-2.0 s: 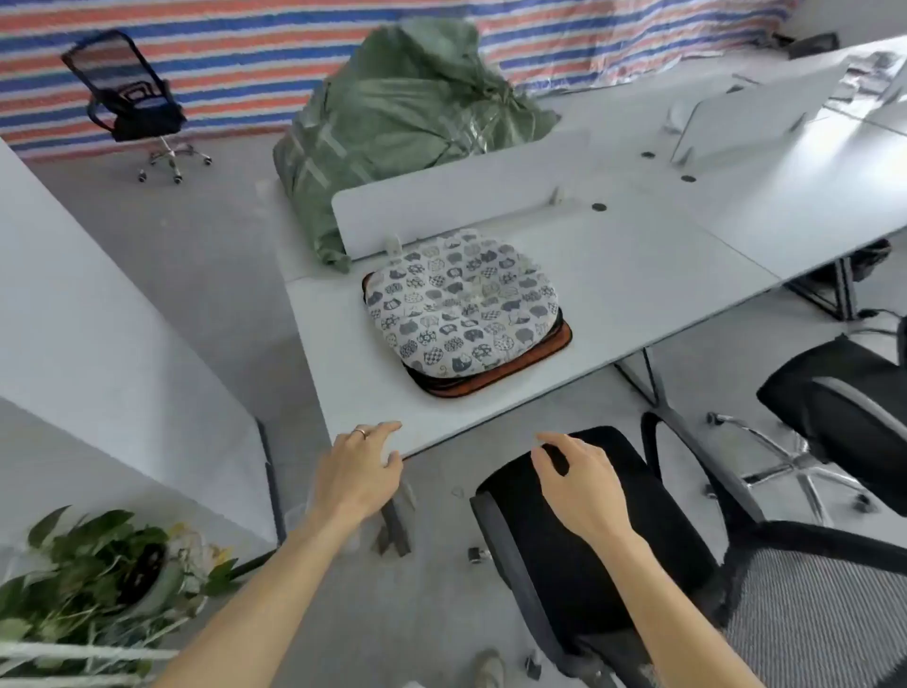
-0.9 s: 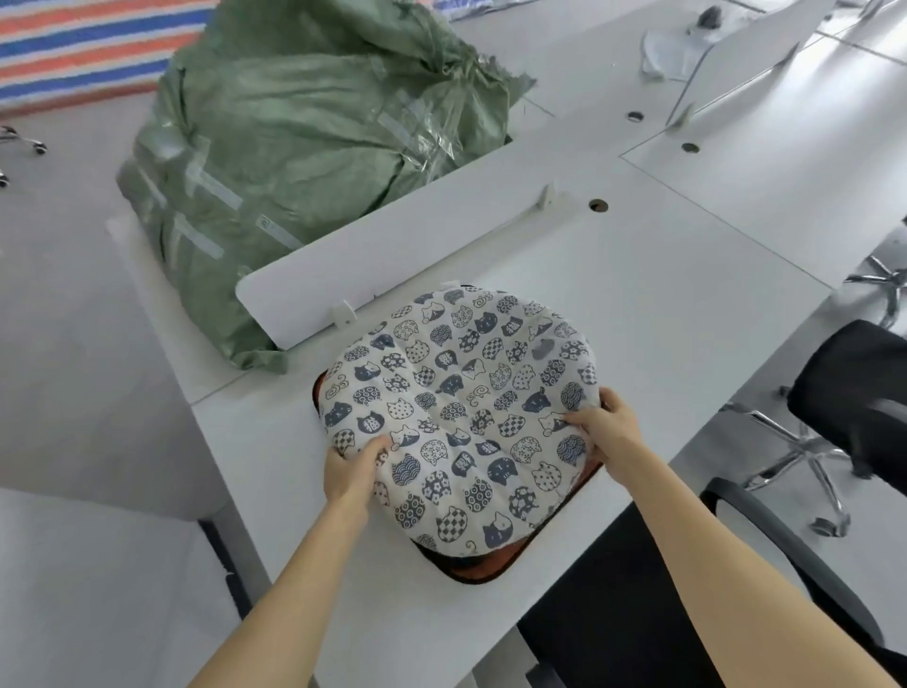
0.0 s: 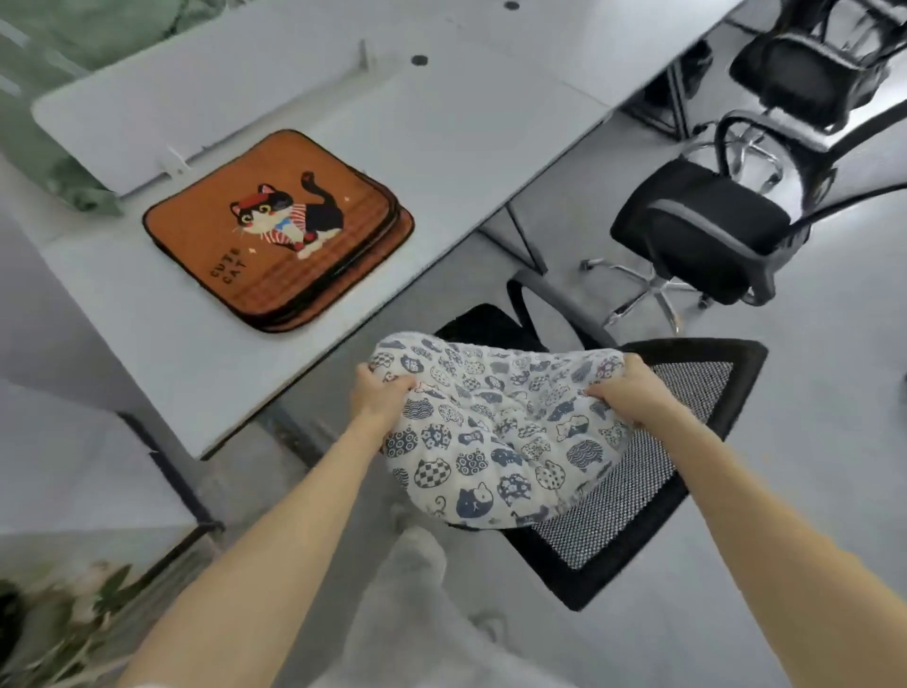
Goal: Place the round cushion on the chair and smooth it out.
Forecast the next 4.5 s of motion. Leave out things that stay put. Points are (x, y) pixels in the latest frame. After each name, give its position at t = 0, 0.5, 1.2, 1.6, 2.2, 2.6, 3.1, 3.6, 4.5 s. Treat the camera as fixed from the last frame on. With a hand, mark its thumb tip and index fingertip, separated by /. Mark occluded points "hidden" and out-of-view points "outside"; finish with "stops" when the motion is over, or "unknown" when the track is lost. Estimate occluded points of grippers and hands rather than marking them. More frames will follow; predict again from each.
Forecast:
round white cat-patterned cushion: (496, 426) (491, 395) (490, 396) (485, 397) stops
left hand: (416, 378)/(383, 371) (424, 406)/(384, 392) (440, 447)/(416, 429) (452, 438)/(419, 427) (466, 415)/(428, 409) (429, 365)/(416, 361) (438, 360)/(412, 347) (510, 431)/(471, 408) (451, 437)/(428, 464)
right hand: (588, 389)/(618, 367) (554, 348)/(560, 321) (555, 378)/(551, 344) (539, 369)/(534, 337) (507, 377)/(500, 349) (472, 339)/(466, 328) (439, 340)/(432, 326) (523, 429)/(496, 404) (530, 353)/(543, 342)

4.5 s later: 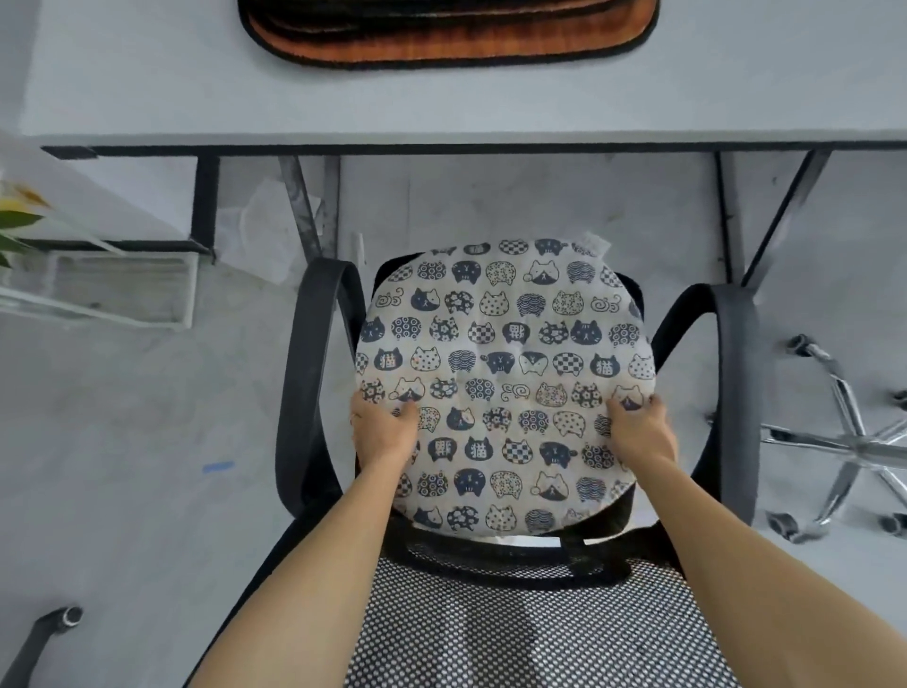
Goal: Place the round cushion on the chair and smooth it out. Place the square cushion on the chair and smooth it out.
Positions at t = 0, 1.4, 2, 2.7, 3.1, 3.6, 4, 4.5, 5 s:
round white cat-patterned cushion: (505, 386) (500, 402) (503, 405) (514, 366) stops
square orange cat cushion: outside outside outside outside outside outside outside (466, 55) (458, 14)
left hand: (412, 400)/(363, 399) (405, 413)/(364, 418) (409, 415)/(353, 409) (261, 401)/(287, 361) outside unknown
right hand: (613, 401)/(647, 402) (609, 422)/(633, 421) (615, 430)/(652, 428) (492, 489)/(485, 425) unknown

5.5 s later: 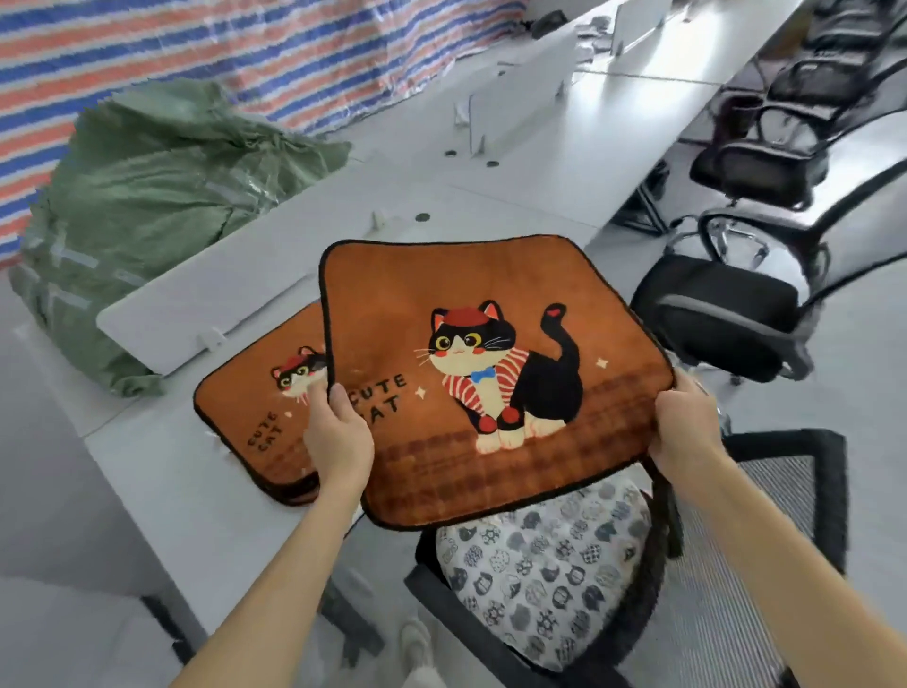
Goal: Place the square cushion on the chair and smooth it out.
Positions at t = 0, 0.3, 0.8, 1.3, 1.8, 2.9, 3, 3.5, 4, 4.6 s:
square orange cat cushion: (489, 376) (773, 468) (899, 439) outside (898, 238) (781, 246) (774, 253) (718, 296) (714, 298) (719, 290)
left hand: (332, 383)/(327, 374) (620, 412)/(612, 408) (766, 366)/(765, 373) (774, 271)/(773, 280) (771, 240)/(773, 252) (740, 274)/(741, 281) (741, 284)/(734, 293) (703, 330)/(699, 341) (704, 335)/(698, 345) (678, 283)/(655, 283)
right hand: (653, 422)/(627, 373) outside outside outside outside (793, 195)/(791, 196) (774, 203)/(770, 205) (740, 260)/(731, 262) (734, 263)/(728, 264) (689, 266)/(674, 262)

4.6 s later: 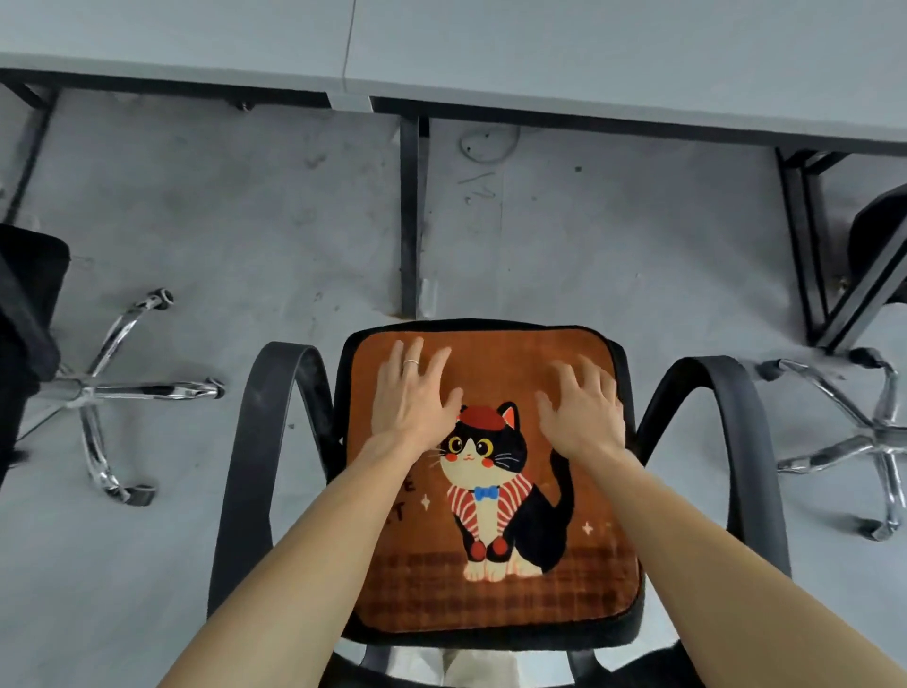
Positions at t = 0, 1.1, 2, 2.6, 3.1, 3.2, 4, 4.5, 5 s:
square orange cat cushion: (490, 475) (490, 475) (490, 475) (490, 475) (490, 476) (489, 476) (488, 473) (487, 478) (469, 463)
left hand: (461, 383)/(445, 339) (465, 467)/(436, 400) (482, 595)/(410, 494) (442, 554)/(408, 485) (344, 501)/(339, 508) (343, 502)/(339, 509) (345, 507)/(333, 511) (344, 516)/(332, 501) (403, 574)/(386, 544)
right hand: (543, 389)/(556, 359) (542, 440)/(581, 396) (487, 528)/(579, 489) (531, 523)/(585, 488) (612, 551)/(642, 540) (615, 551)/(639, 539) (623, 541)/(632, 531) (620, 549)/(635, 529) (573, 585)/(581, 555)

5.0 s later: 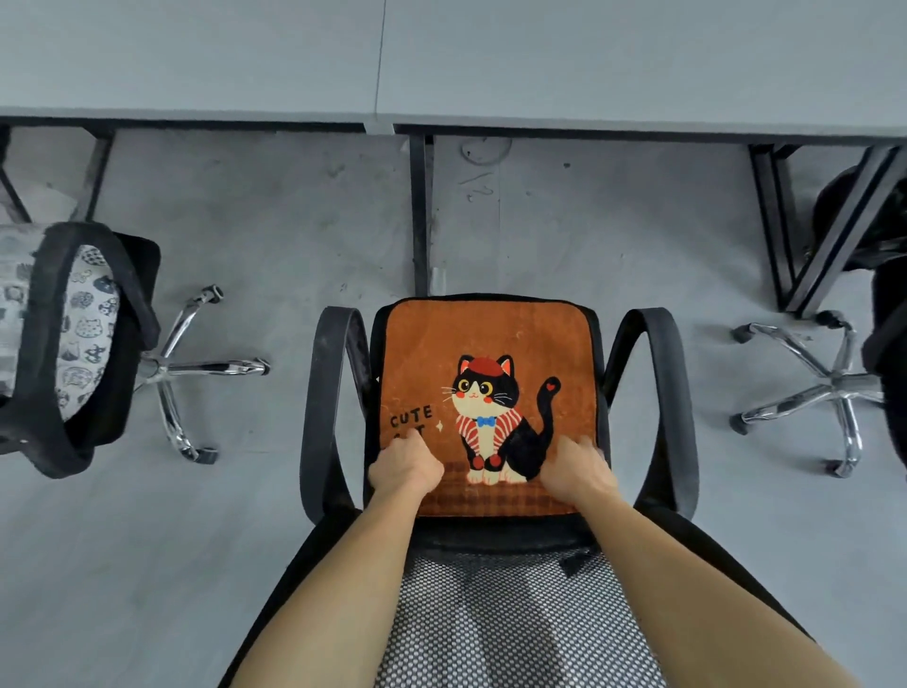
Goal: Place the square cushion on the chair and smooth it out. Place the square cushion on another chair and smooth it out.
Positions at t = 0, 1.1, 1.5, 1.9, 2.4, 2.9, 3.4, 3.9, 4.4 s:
square orange cat cushion: hidden outside outside outside outside outside outside (163, 82) (109, 33)
left hand: (428, 457)/(414, 443) outside outside outside outside outside outside outside outside

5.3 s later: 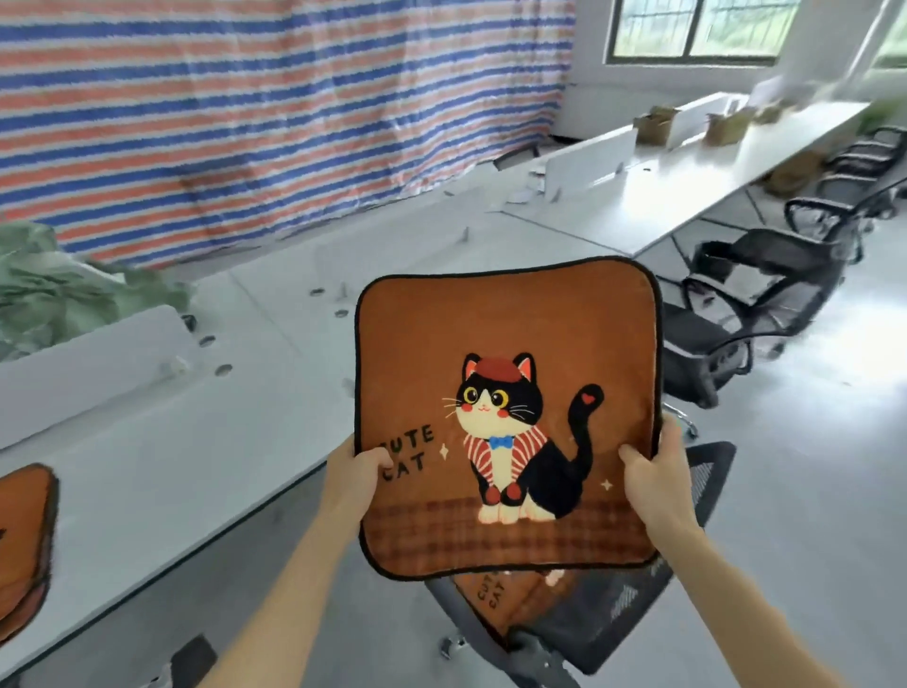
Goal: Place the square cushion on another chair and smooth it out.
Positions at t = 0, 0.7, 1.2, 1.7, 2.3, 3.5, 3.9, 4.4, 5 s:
square orange cat cushion: (507, 418) outside outside (871, 270) (820, 269) (675, 325) stops
left hand: (389, 469)/(385, 447) (804, 367)/(806, 360) (801, 309)/(800, 303) (781, 268)/(769, 264) (760, 284)/(747, 286) (665, 351)/(652, 349) (666, 357)/(650, 354) (667, 361)/(650, 357) (648, 324)/(630, 318)
right hand: (629, 444)/(632, 416) outside outside outside (846, 239)/(823, 232) (696, 308)/(689, 309) (690, 308)/(686, 310) (696, 314)/(688, 310) (658, 310)/(647, 307)

